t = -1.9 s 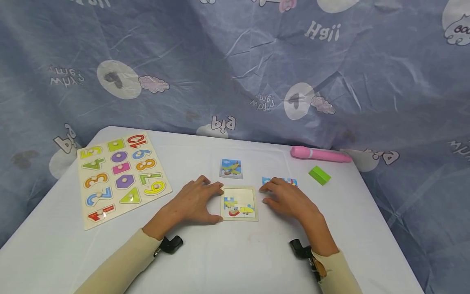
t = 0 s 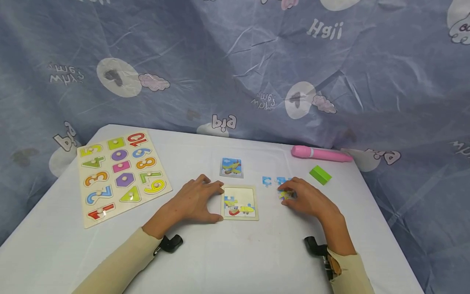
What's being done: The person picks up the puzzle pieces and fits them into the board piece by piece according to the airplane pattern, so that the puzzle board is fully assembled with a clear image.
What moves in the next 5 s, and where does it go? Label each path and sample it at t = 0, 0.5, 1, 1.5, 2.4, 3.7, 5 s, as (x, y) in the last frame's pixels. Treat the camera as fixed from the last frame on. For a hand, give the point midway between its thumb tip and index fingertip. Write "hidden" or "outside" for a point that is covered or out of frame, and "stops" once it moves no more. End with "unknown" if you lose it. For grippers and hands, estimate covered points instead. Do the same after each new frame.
yellow airplane-body jigsaw piece: (285, 195) (284, 194) (279, 195) (272, 196) (262, 199) (247, 200) (238, 201)
right hand: (287, 197) (285, 197) (282, 197) (276, 199) (265, 201) (250, 203) (240, 203)

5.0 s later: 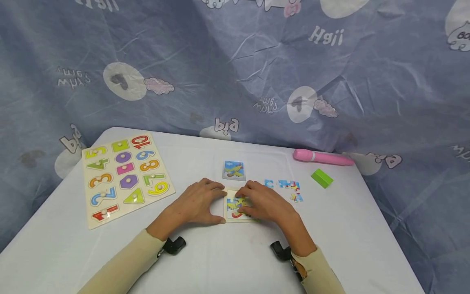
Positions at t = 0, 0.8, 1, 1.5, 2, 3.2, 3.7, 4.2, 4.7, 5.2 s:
right hand: (243, 205) (244, 207) (244, 207) (245, 207) (245, 206) (245, 206) (267, 198) (291, 194) (297, 195) (301, 197)

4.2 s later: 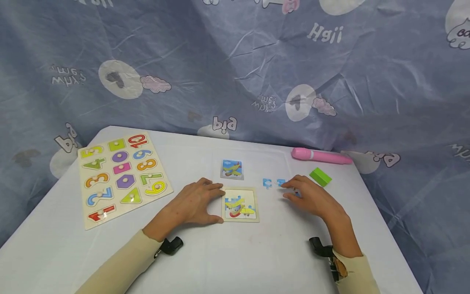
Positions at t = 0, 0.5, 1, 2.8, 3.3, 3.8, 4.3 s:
blue and yellow airplane-wing jigsaw piece: (297, 194) (297, 194) (295, 195) (291, 195) (275, 195) (259, 195) (250, 200)
right hand: (289, 193) (296, 194) (299, 196) (298, 198) (282, 198) (265, 197) (257, 203)

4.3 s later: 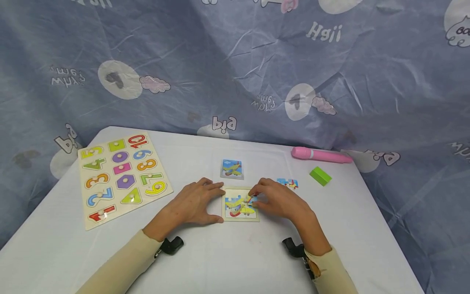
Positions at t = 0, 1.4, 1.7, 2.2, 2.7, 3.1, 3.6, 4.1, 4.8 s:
right hand: (257, 202) (255, 204) (254, 205) (253, 205) (253, 204) (253, 204) (252, 203) (254, 200) (262, 189)

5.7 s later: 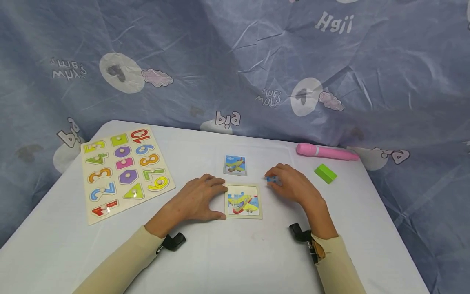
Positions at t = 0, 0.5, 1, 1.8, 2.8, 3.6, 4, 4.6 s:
blue sky corner jigsaw piece: (271, 179) (271, 179) (271, 179) (271, 180) (268, 181) (260, 182) (255, 184) (248, 184)
right hand: (274, 182) (276, 181) (275, 181) (276, 182) (273, 183) (263, 184) (259, 186) (251, 186)

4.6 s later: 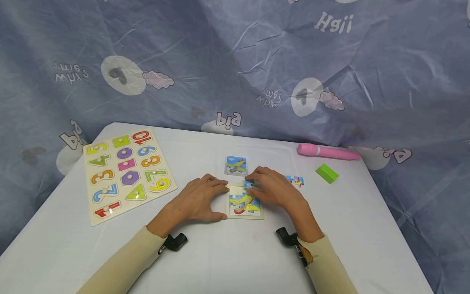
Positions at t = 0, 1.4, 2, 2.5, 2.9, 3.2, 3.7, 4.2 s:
blue sky corner jigsaw piece: (249, 185) (235, 192) stops
right hand: (252, 187) (239, 193) (238, 193) (245, 189) (261, 181) (271, 179) (280, 176) (289, 176)

